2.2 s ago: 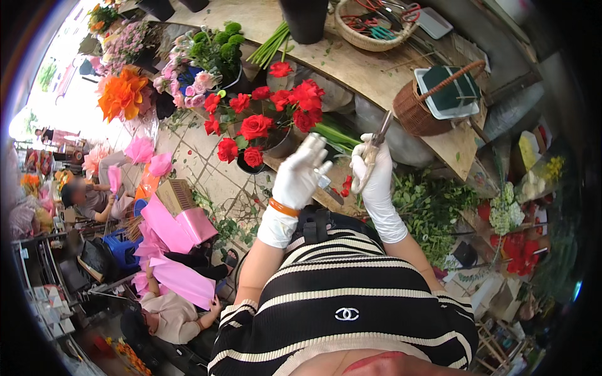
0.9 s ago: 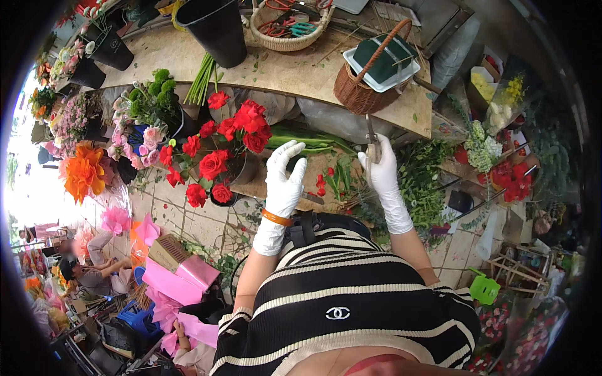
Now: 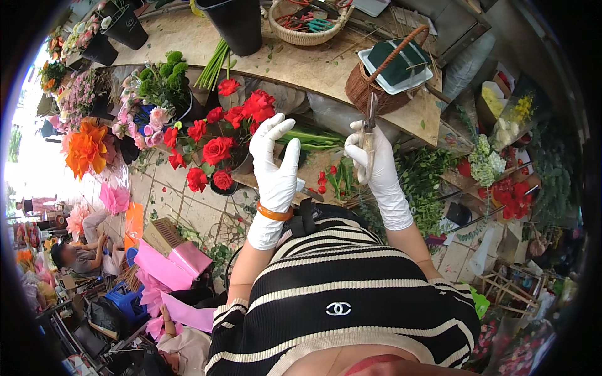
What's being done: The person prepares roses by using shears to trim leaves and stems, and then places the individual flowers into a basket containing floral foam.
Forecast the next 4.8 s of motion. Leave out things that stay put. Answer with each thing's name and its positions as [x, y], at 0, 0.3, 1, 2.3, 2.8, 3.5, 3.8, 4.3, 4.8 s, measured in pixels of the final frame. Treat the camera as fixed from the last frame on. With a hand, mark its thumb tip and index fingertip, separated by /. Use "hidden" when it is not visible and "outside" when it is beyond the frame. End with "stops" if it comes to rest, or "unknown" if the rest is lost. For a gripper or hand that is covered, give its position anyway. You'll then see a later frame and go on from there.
pruning shears with pale handles: [368, 134] [363, 139] [339, 154] [361, 141] [357, 142] [364, 151] [356, 162] [309, 177] [302, 190]
left hand: [298, 144]/[292, 124] [304, 152]/[300, 136] [311, 173]/[313, 166] [299, 153]/[306, 143] [311, 173]/[323, 154] [301, 169]/[304, 149] [314, 173]/[312, 158] [305, 181]/[295, 175] [282, 183]/[293, 177]
right hand: [348, 148]/[354, 126] [341, 153]/[347, 129] [321, 161]/[328, 136] [340, 154]/[348, 131] [337, 157]/[343, 133] [362, 159]/[363, 143] [350, 170]/[351, 156] [320, 189]/[309, 170] [349, 156]/[341, 152]

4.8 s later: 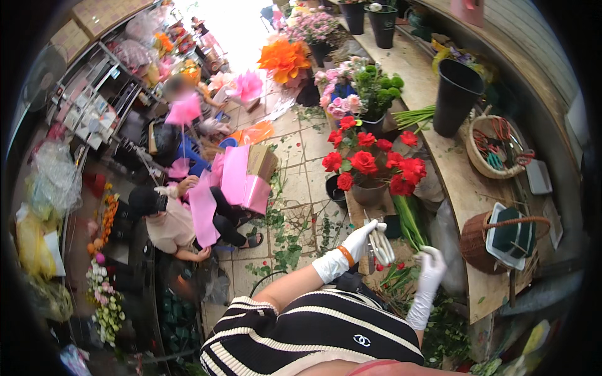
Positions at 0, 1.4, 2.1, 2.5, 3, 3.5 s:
brown wicker basket with floral foam: [498, 240] [498, 240] [509, 247] [506, 239] stops
left hand: [374, 222]/[384, 227] [331, 230]/[330, 237] [324, 230]/[322, 237] [335, 222]/[334, 229] [333, 226]/[331, 232] [342, 229]/[339, 236]
right hand: [425, 255]/[423, 248] [537, 239]/[543, 234] [556, 227]/[550, 224] [551, 214]/[546, 222] [547, 213]/[545, 215] [490, 290]/[497, 294]

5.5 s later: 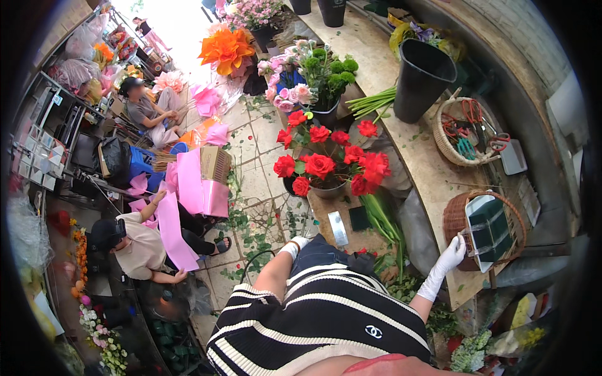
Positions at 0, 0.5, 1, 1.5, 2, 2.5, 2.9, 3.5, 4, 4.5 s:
pruning shears with pale handles: hidden hidden hidden hidden hidden hidden [295, 227] [406, 258] [458, 304] [491, 276]
left hand: [311, 249]/[310, 247] [310, 249]/[309, 248] [306, 254]/[305, 253] [293, 265]/[291, 263] [283, 266]/[281, 263] [281, 255]/[278, 253] [293, 237]/[292, 232] [418, 252]/[416, 251] [422, 192]/[410, 193] [418, 191]/[405, 190]
right hand: [458, 238]/[460, 235] [459, 237]/[462, 233] [450, 238]/[451, 240] [449, 255]/[456, 256] [452, 248]/[474, 267] [456, 250]/[476, 267] [455, 258]/[471, 269] [397, 263]/[413, 255] [455, 298]/[461, 302] [484, 283]/[494, 281]

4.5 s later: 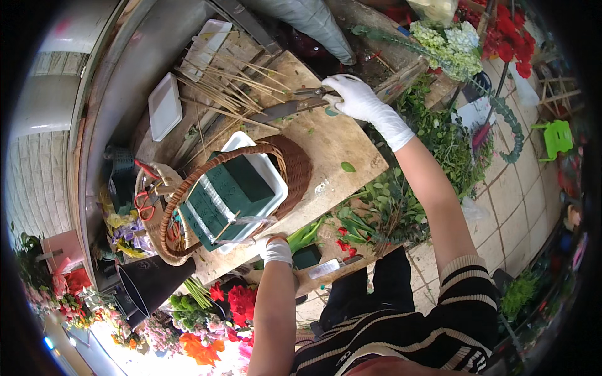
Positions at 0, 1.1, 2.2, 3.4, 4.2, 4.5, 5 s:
pruning shears with pale handles: [322, 92] [309, 96] hidden hidden hidden hidden hidden
bunch of thin bamboo sticks: [230, 89] [230, 89] [205, 94] [203, 104] [229, 80] [230, 77] [225, 76]
long knife with dark handle: [292, 107] [273, 111] [198, 156] stops
left hand: [249, 241]/[257, 242] [258, 243]/[269, 243] [260, 243]/[274, 239] stops
right hand: [335, 100]/[328, 82] [293, 120]/[290, 104] [222, 123]/[213, 117] [193, 115]/[194, 111] [227, 103]/[218, 80] [232, 88]/[221, 75] [231, 87]/[217, 69]

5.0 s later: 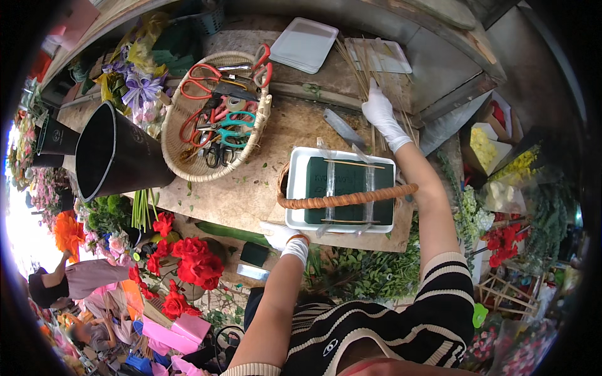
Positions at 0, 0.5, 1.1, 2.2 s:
bunch of thin bamboo sticks: [371, 89] [364, 90] [394, 87] [393, 92]
left hand: [262, 224]/[270, 224] [262, 224]/[271, 225] [262, 221]/[271, 224] [274, 211]/[284, 208]
right hand: [368, 102]/[375, 80] [358, 104]/[366, 86] [394, 91]/[401, 75] [368, 106]/[369, 97]

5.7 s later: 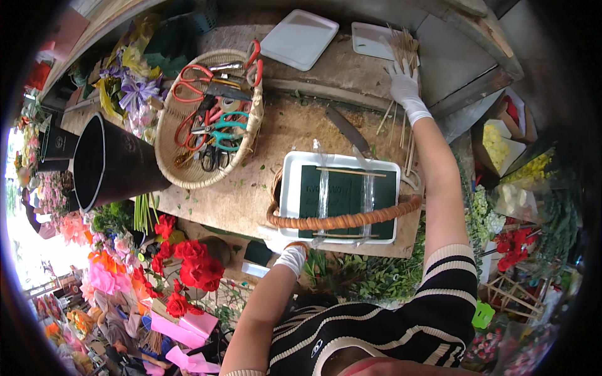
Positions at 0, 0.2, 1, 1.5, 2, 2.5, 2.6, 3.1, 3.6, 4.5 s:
bunch of thin bamboo sticks: [405, 61] [407, 61] [416, 125] [417, 175] stops
right hand: [397, 80]/[393, 65] [397, 82]/[397, 64] [344, 302]/[343, 288] [313, 297]/[307, 281] [286, 331]/[276, 323] [294, 322]/[293, 318] [299, 326]/[299, 322] [312, 340]/[314, 338] [348, 360]/[351, 359] [342, 339]/[343, 334]

